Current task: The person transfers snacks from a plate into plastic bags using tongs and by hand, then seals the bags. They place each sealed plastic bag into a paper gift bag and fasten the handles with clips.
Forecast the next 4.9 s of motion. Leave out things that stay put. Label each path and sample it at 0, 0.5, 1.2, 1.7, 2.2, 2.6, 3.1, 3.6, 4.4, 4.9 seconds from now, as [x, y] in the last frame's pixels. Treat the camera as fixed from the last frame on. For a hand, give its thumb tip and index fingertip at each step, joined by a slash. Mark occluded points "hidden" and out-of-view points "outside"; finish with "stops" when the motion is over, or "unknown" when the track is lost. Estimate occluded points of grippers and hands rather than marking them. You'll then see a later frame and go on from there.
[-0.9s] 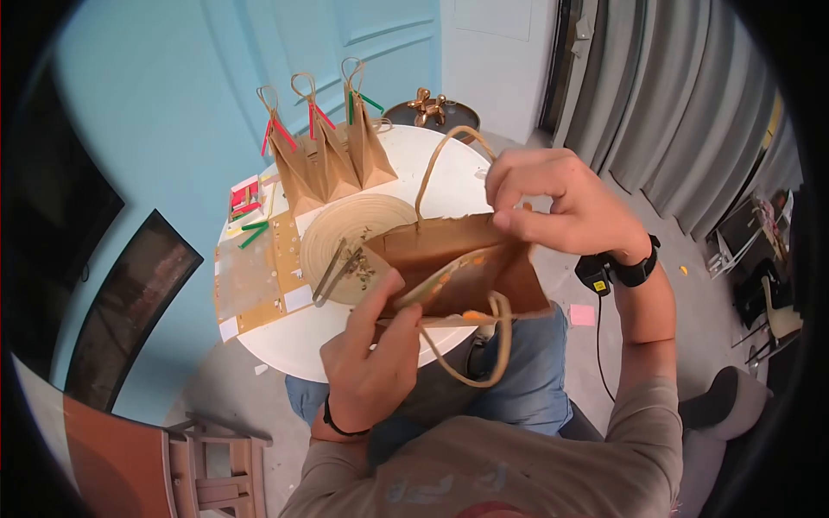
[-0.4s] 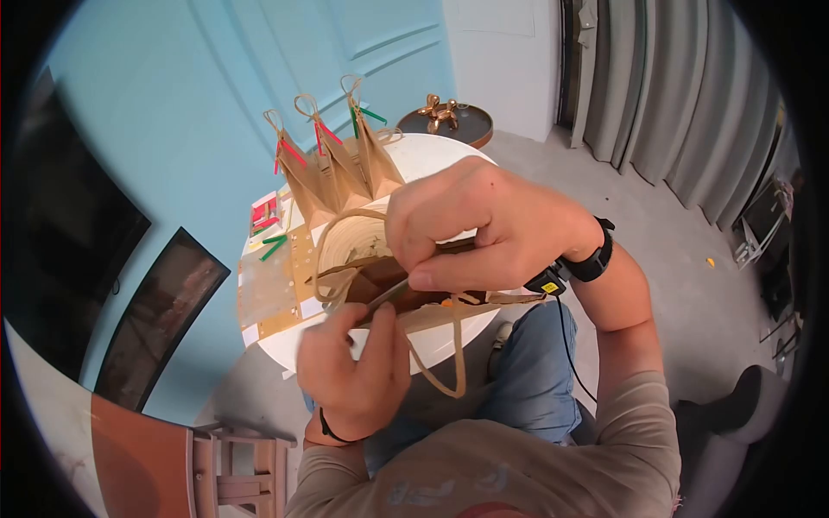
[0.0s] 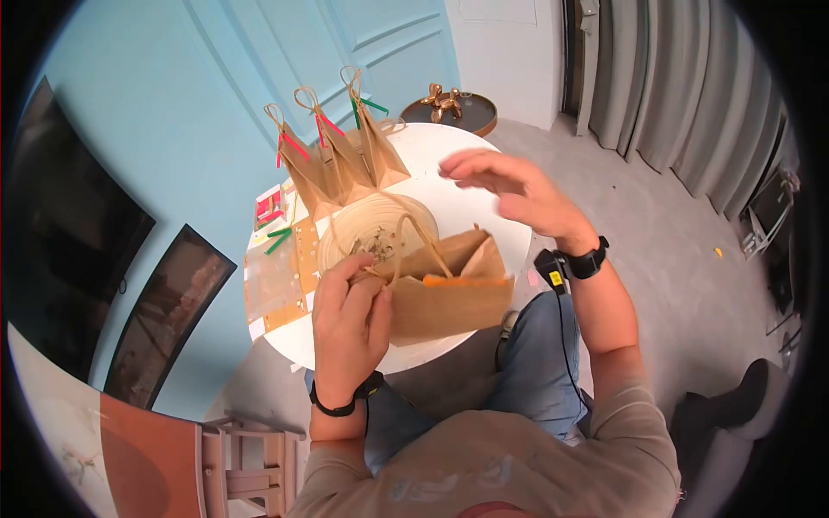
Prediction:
brown paper gift bag: [443, 293] [440, 258] [457, 132] [404, 121] stops
orange-trimmed plastic snack bag: [453, 280] [467, 188] hidden hidden hidden hidden hidden hidden hidden hidden
left hand: [382, 295]/[378, 288] [381, 269]/[342, 226] [318, 268]/[313, 255] [295, 268]/[293, 260] [304, 266]/[303, 259] [302, 266]/[301, 259] [296, 269]/[295, 262] [282, 273]/[281, 268] [318, 296]/[310, 301] [301, 301]/[295, 305]
right hand: [483, 227]/[451, 188] [497, 218]/[490, 207] [480, 96]/[485, 94] [408, 96]/[410, 90] [404, 117]/[408, 115] [406, 114]/[411, 100] [404, 118]/[404, 104] [406, 120]/[419, 105] [291, 238]/[283, 234] [290, 239]/[289, 235]

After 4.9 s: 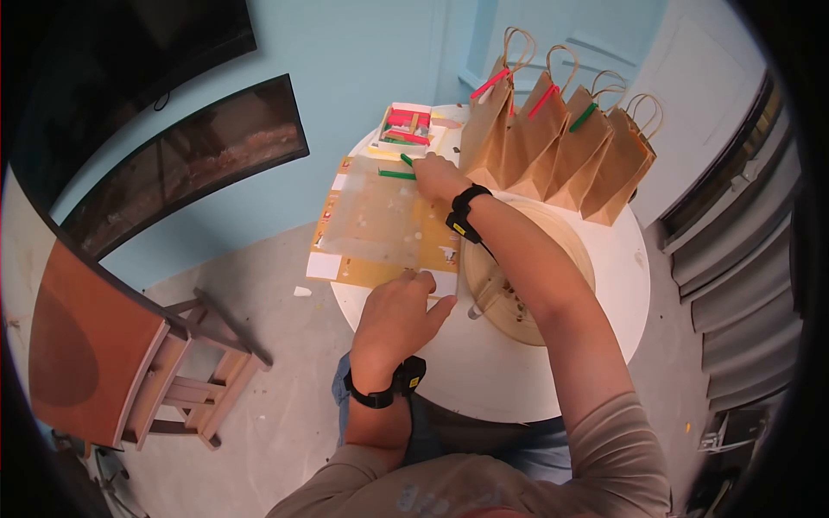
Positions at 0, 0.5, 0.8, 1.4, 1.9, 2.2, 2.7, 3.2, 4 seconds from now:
green sealing clip: [403, 168] [467, 232] [523, 294] [582, 305] [682, 183] [659, 133] [629, 129] [623, 133] [613, 136]
left hand: [450, 300]/[429, 293] [450, 266]/[430, 230] [520, 316]/[502, 312] [550, 345]/[529, 338] [544, 340]/[529, 328] [545, 338]/[536, 323] [539, 337]/[533, 322] [545, 338]/[533, 323] [545, 346]/[533, 328]
right hand: [424, 182]/[422, 174] [489, 235]/[485, 250] [572, 265]/[548, 257] [616, 305]/[605, 284] [692, 180]/[687, 180] [673, 133]/[667, 130] [643, 121]/[634, 120] [641, 119]/[632, 124] [627, 127]/[632, 129]

